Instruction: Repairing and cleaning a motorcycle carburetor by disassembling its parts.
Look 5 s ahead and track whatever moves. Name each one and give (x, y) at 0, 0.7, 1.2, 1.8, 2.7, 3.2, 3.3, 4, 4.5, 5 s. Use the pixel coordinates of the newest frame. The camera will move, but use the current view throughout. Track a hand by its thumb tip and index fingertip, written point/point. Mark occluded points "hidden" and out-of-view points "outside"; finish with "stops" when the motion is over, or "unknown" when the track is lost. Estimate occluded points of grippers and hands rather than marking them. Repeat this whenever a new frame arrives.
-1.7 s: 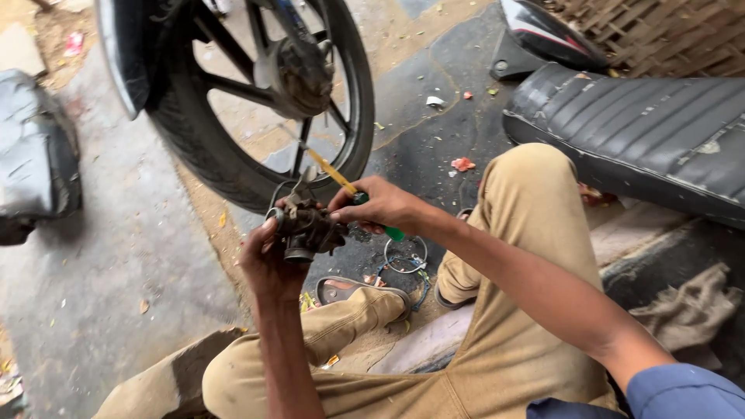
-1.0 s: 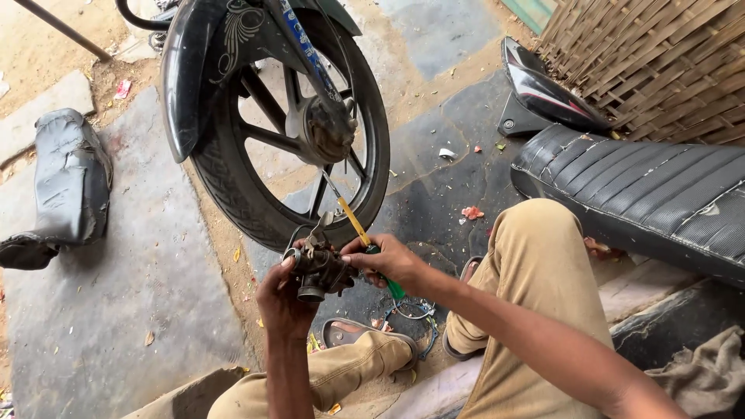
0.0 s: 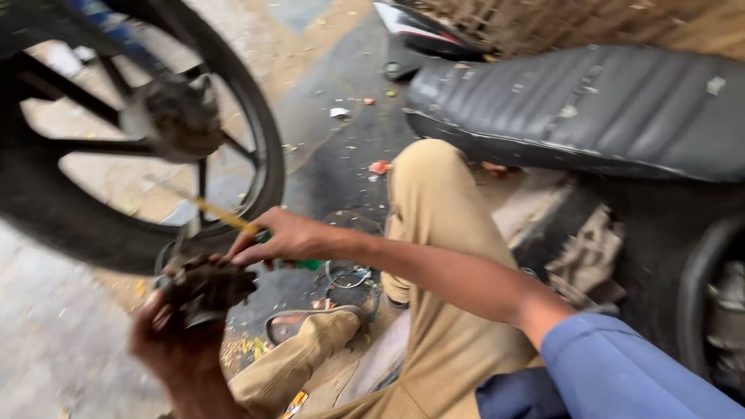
metal carburetor body: (207, 289) (213, 278) (214, 285) (215, 295) (150, 280) (137, 279) (139, 283) (160, 276) outside outside
green and yellow screwdriver: (236, 222) (241, 217) (239, 223) (236, 234) (571, 172) (573, 237) (560, 239) (503, 180) (210, 326) (203, 282)
left hand: (154, 300)/(181, 262) (158, 288)/(184, 260) (158, 295)/(184, 258) (166, 308)/(188, 271) (86, 296)/(123, 258) (78, 305)/(122, 259) (75, 307)/(129, 259) (91, 300)/(130, 255) outside outside
right hand: (238, 265)/(235, 260) (246, 262)/(241, 256) (246, 266)/(242, 260) (243, 275)/(242, 268) (529, 194)/(529, 188) (557, 255)/(559, 249) (553, 252)/(554, 246) (514, 221)/(515, 192) (256, 322)/(232, 318) (227, 266)/(225, 286)

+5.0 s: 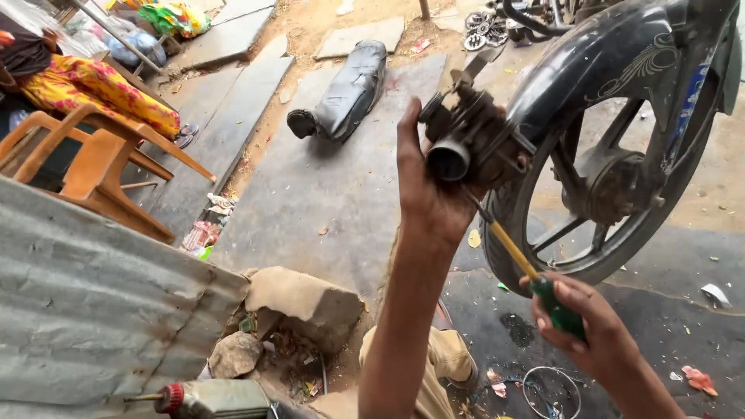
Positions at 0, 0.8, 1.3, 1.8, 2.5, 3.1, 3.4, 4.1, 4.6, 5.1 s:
metal carburetor body: (471, 137) (454, 147) (454, 159) (461, 160) (464, 178) (499, 254) (500, 253) (497, 252) stops
green and yellow screwdriver: (524, 265) (520, 287) (534, 270) (528, 264) (515, 295) (545, 361) (541, 360) (541, 355) stops
left hand: (407, 105)/(475, 95) (393, 125)/(461, 110) (394, 135)/(453, 121) (399, 138)/(438, 126) (410, 148)/(452, 143) (458, 222)/(500, 222) (458, 220)/(507, 221) (453, 218)/(505, 216) stops
right hand: (563, 283)/(525, 283) (559, 309)/(524, 319) (585, 286)/(559, 273) (582, 287)/(546, 276) (559, 319)/(529, 315) (588, 388)/(565, 373) (591, 394)/(557, 374) (587, 391)/(558, 368) (586, 391)/(555, 370) (584, 387)/(555, 360)

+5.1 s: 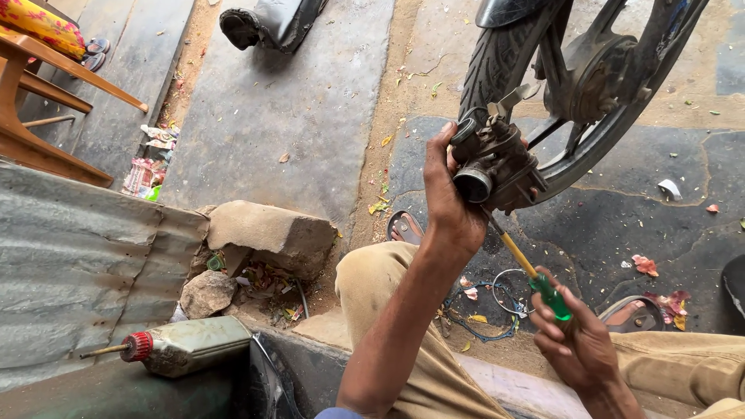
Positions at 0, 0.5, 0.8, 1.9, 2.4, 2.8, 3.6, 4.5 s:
metal carburetor body: (494, 161) (490, 160) (492, 161) (498, 164) (497, 162) (493, 157) (493, 148) (564, 166)
green and yellow screwdriver: (529, 268) (525, 266) (525, 265) (537, 265) (529, 266) (525, 263) (566, 274) (586, 217)
left hand: (445, 129)/(501, 124) (444, 126)/(501, 122) (443, 126)/(501, 123) (449, 131)/(506, 127) (450, 127)/(505, 126) (446, 125)/(500, 122) (445, 121)/(490, 112) (528, 139)/(552, 147)
right hand: (570, 294)/(541, 273) (570, 291)/(537, 278) (562, 295)/(538, 277) (576, 294)/(550, 278) (565, 295)/(546, 277) (557, 301)/(537, 267) (542, 299)/(545, 288) (560, 226)/(556, 236)

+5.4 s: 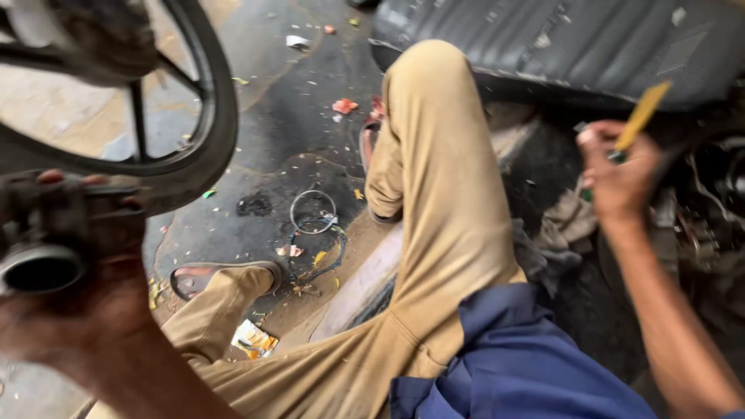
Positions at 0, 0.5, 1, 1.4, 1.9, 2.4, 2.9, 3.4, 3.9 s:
metal carburetor body: (64, 227) (74, 208) (53, 257) (54, 254) (76, 248) (65, 246) (77, 237) (155, 211) (190, 206)
green and yellow screwdriver: (629, 134) (576, 169) (426, 177) (251, 190) (227, 249) (557, 106) hidden hidden hidden
left hand: outside/(21, 198) outside/(20, 174) outside/(12, 207) outside/(21, 207) outside/(40, 224) outside outside/(16, 221) (74, 220)/(105, 186) (162, 214)/(151, 182)
right hand: (583, 134)/(588, 134) (564, 188)/(568, 179) (414, 182)/(415, 160) (209, 261)/(216, 248) (194, 283)/(210, 268) (548, 128)/(548, 106) (536, 260)/(539, 249) (255, 251)/(200, 183) (248, 243)/(204, 202)

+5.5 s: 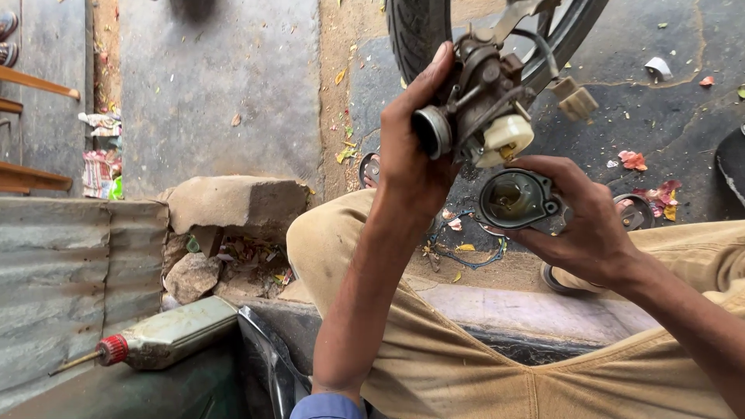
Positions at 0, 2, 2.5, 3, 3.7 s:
metal carburetor body: (480, 99) hidden hidden hidden (437, 80)
metal carburetor float bowl: (516, 198) (514, 258) (504, 259) (498, 255) (564, 185)
right hand: (505, 231)/(517, 162) (518, 285)/(495, 220) (515, 292)/(485, 224) (507, 284)/(481, 221) (541, 219)/(561, 148)

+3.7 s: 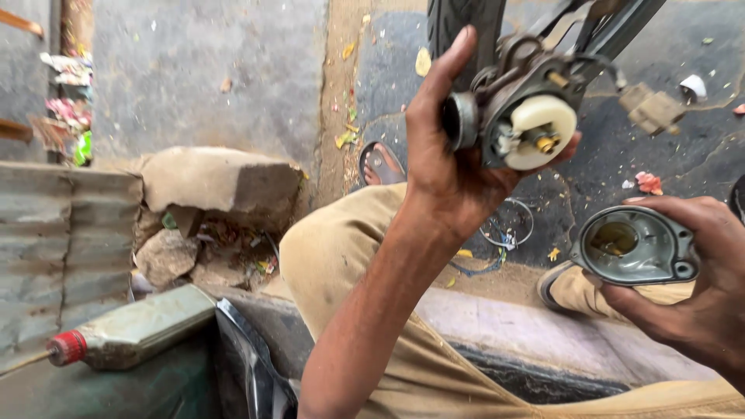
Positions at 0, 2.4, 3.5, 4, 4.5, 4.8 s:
metal carburetor body: (518, 111) (537, 178) (529, 158) (526, 160) (536, 162) (540, 161)
metal carburetor float bowl: (633, 246) outside (734, 144) (726, 145) stops
left hand: (456, 49)/(531, 62) (512, 131)/(576, 156) (501, 112)/(566, 137) (500, 114)/(562, 138) (513, 114)/(560, 131) (517, 113)/(562, 130)
right hand: (596, 279)/(638, 201) (732, 179)/(739, 171) (690, 173)/(706, 141) (684, 179)/(694, 158) (675, 186)/(676, 173) (675, 186)/(679, 182)

